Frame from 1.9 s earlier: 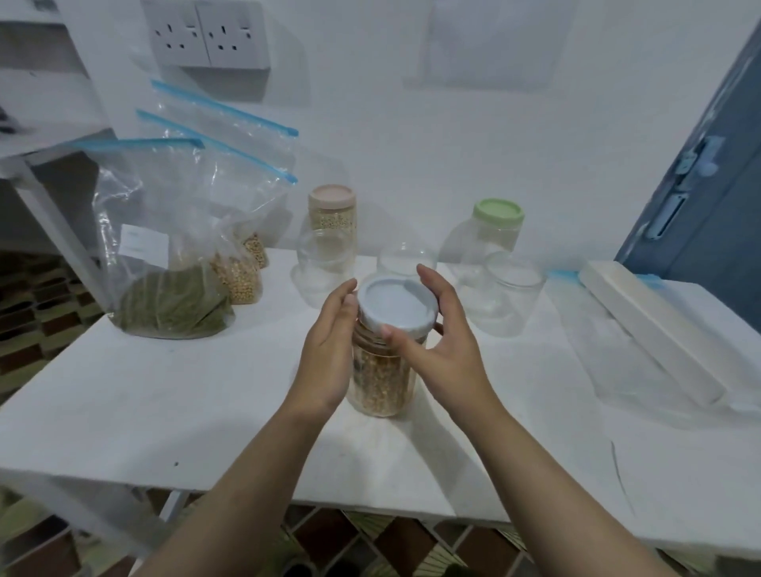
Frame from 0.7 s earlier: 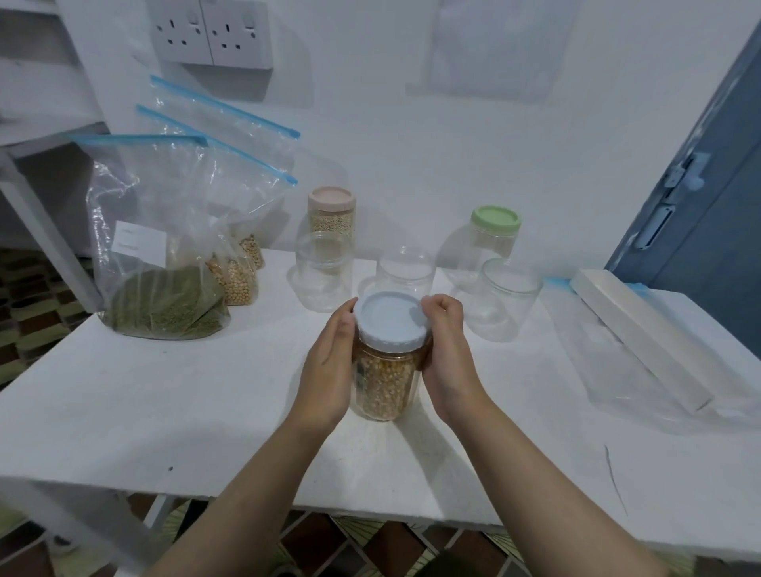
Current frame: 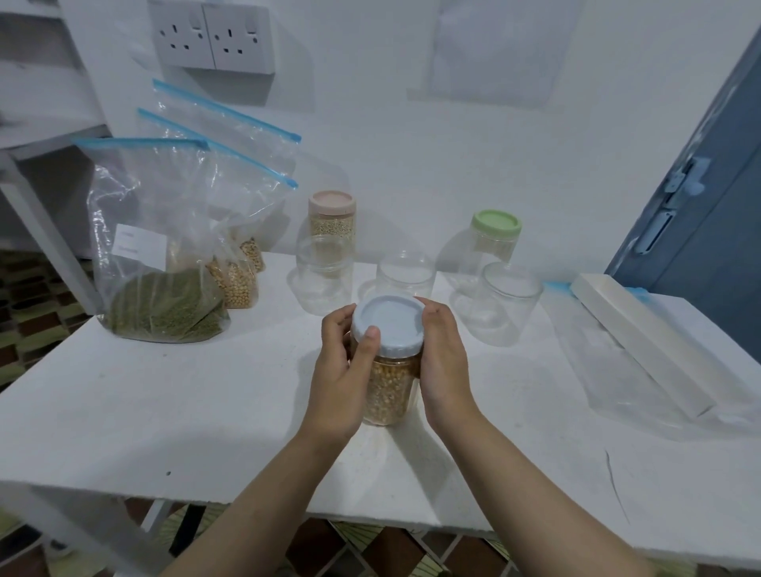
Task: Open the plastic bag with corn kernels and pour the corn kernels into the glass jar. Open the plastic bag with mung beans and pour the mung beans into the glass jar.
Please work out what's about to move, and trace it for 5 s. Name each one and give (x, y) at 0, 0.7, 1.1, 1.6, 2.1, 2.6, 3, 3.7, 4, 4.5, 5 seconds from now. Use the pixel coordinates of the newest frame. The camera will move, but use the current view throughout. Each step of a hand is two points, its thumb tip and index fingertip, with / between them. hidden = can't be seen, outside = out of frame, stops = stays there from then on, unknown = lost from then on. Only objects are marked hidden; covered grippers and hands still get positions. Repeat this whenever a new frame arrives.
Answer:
clear jar of corn kernels: (389, 383) (388, 385) (418, 367) (462, 179) (416, 226) (415, 237) (405, 238) stops
light blue jar lid: (390, 322) (390, 324) (418, 313) (464, 126) (418, 187) (414, 208) (408, 210) stops
tall clear jar for the green lid: (489, 256) (489, 256) (489, 256) (489, 256) (489, 256) (489, 256) (488, 259) (487, 270) (486, 277) (404, 411) (405, 414)
green jar lid: (496, 222) (496, 222) (496, 222) (496, 222) (496, 222) (496, 222) (487, 216) (529, 169) (494, 228) (411, 343) (411, 345)
left hand: (376, 329)/(366, 309) (367, 312)/(368, 298) (383, 301)/(387, 271) (435, 123)/(433, 95) (401, 182)/(400, 171) (396, 195)/(393, 185) (478, 201)/(474, 191) (517, 168)/(500, 144) (483, 222)/(468, 197) (393, 346)/(386, 310) (397, 369)/(386, 317)
right hand: (428, 302)/(407, 300) (423, 308)/(413, 305) (437, 313)/(441, 281) (484, 133)/(483, 103) (435, 189)/(429, 175) (433, 199)/(426, 195) (506, 202)/(515, 182) (538, 177)/(572, 156) (508, 238)/(524, 221) (422, 353)/(432, 332) (433, 354)/(421, 319)

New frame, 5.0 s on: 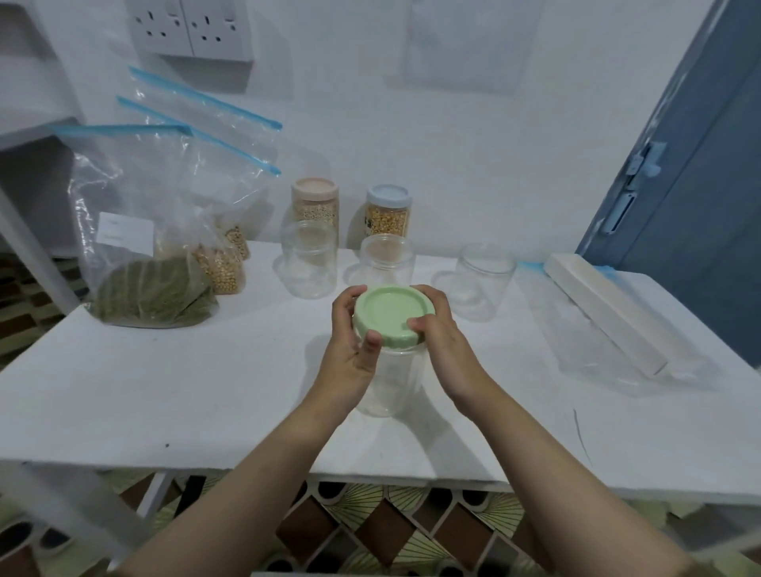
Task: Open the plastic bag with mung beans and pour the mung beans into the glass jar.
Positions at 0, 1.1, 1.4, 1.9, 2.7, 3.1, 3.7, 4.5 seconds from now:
tall clear jar for the green lid: (390, 376) (391, 375) (390, 375) (392, 375) (392, 375) (393, 375) (396, 372) (411, 322)
green jar lid: (394, 313) (399, 314) (399, 313) (399, 313) (399, 312) (400, 310) (407, 305) (478, 357)
left hand: (381, 327)/(370, 289) (404, 345)/(377, 290) (403, 348)/(376, 287) (403, 347)/(377, 286) (406, 347)/(378, 288) (406, 348)/(378, 286) (415, 347)/(383, 280) (444, 310)/(390, 267)
right hand: (414, 320)/(402, 290) (431, 311)/(428, 298) (431, 317)/(429, 299) (434, 322)/(432, 301) (436, 317)/(428, 302) (432, 327)/(433, 303) (406, 337)/(424, 280) (470, 370)/(496, 352)

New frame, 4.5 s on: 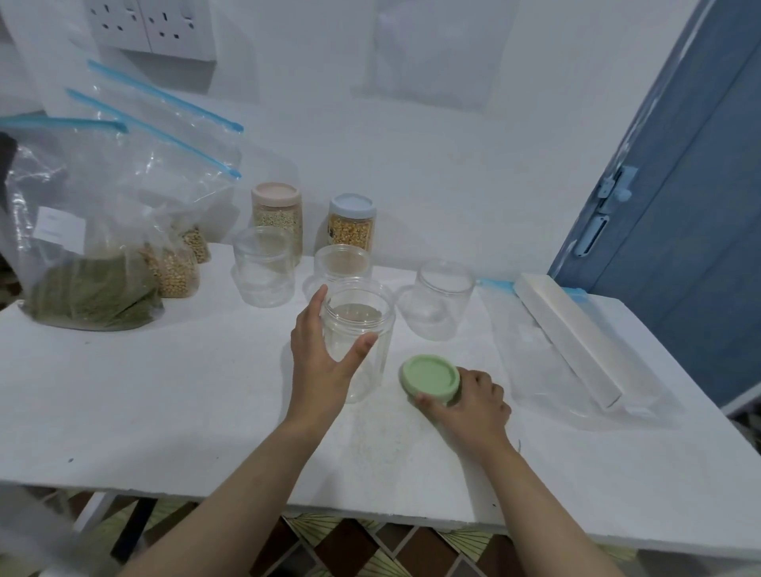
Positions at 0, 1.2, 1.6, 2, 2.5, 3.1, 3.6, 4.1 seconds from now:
tall clear jar for the green lid: (354, 339) (383, 326) stops
green jar lid: (430, 377) (445, 383) stops
zip bag of mung beans: (77, 232) (77, 232) (54, 232) (74, 252) (167, 300) (153, 308) (86, 296) (89, 296)
left hand: (373, 331)/(323, 282) (17, 195)/outside (48, 233)/(26, 197) (54, 252)/(11, 200) (123, 305)/(97, 247) (122, 306)/(106, 271) (114, 207)/(122, 186) (136, 176)/(134, 146)
right hand: (412, 393)/(446, 375) (89, 232)/(108, 190) (58, 250)/(71, 180) (108, 265)/(127, 195) (190, 294)/(234, 234) (170, 230)/(205, 187) (154, 193)/(146, 158) (170, 196)/(159, 173)

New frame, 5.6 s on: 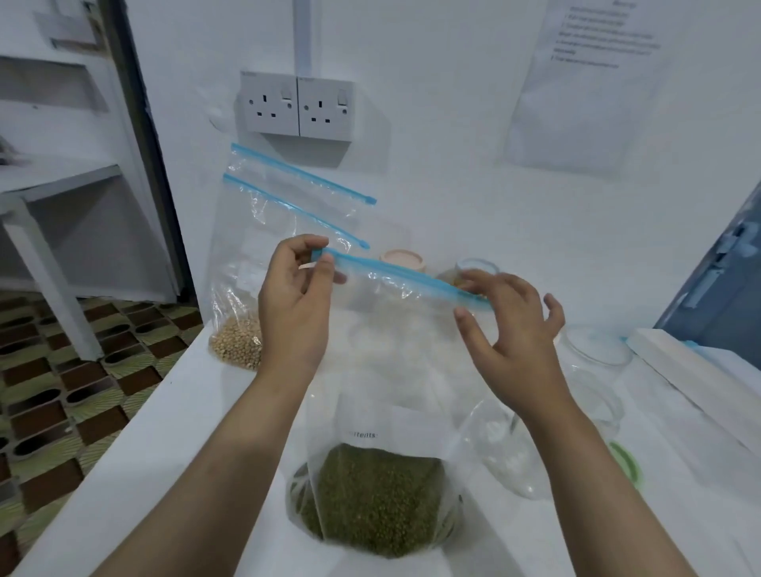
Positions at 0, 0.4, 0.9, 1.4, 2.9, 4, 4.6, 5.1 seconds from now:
zip bag of mung beans: (386, 407) (395, 409) (409, 414) (345, 363) (327, 374) (324, 371) (331, 366) (404, 280)
left hand: (325, 250)/(328, 241) (347, 256)/(341, 221) (369, 390)/(360, 347) (339, 306)/(332, 259) (267, 346)/(257, 311) (230, 347)/(175, 305) (267, 330)/(220, 304) (329, 197)/(267, 170)
right hand: (462, 311)/(456, 282) (432, 317)/(419, 309) (427, 328)/(425, 287) (437, 301)/(439, 249) (396, 318)/(417, 259) (409, 322)/(423, 273) (409, 313)/(428, 259) (533, 228)/(545, 163)

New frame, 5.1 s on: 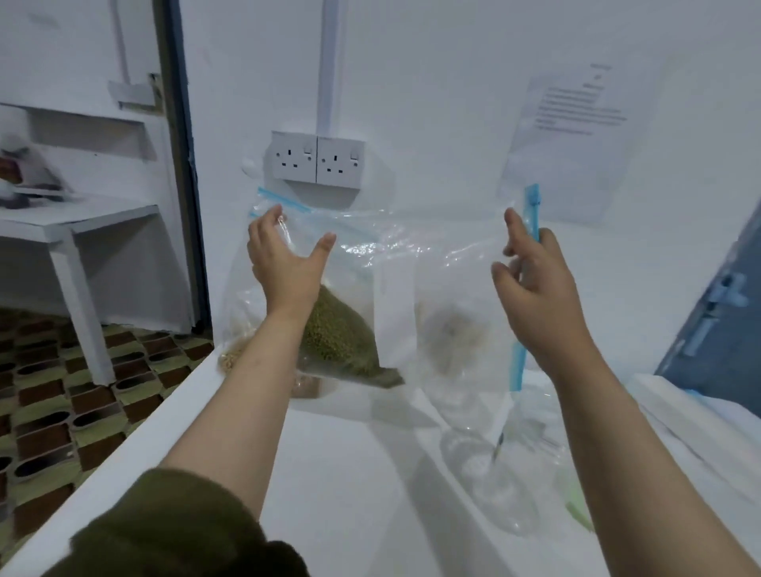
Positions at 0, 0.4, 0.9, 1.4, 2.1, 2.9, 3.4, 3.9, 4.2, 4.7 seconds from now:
zip bag of mung beans: (392, 303) (439, 291) (461, 281) (474, 283) (481, 285) (480, 286) (490, 281) stops
left hand: (332, 231)/(282, 208) (383, 205)/(335, 175) (404, 179)/(355, 142) (422, 178)/(375, 136) (432, 152)/(389, 104) (433, 161)/(395, 117) (444, 152)/(411, 106) (453, 151)/(423, 105) stops
right hand: (502, 261)/(510, 207) (557, 257)/(573, 209) (593, 250)/(619, 195) (606, 272)/(636, 219) (610, 285)/(650, 230) (604, 290)/(635, 243) (611, 295)/(649, 248) (613, 302)/(651, 252) stops

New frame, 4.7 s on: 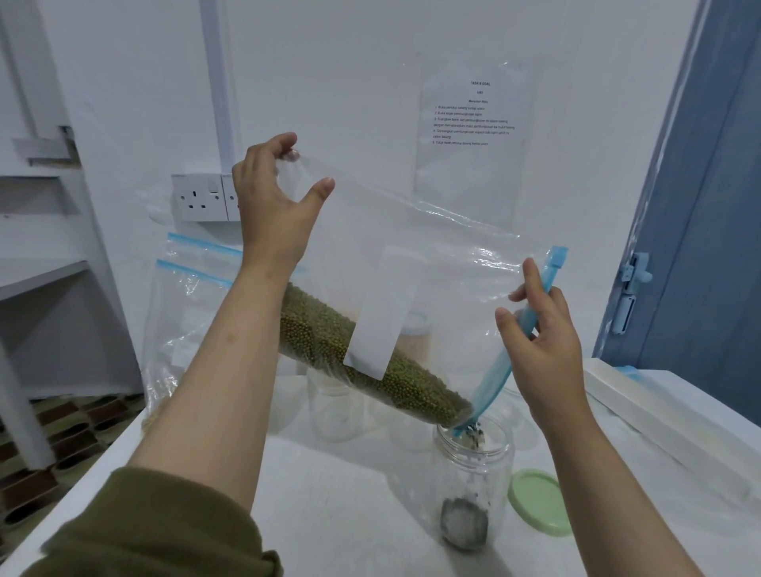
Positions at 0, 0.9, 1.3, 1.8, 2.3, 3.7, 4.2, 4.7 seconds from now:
right hand: (502, 305)/(527, 257) (506, 306)/(528, 256) (506, 309)/(527, 257) (506, 311)/(530, 260) (508, 312)/(533, 261) (514, 318)/(537, 268) stops

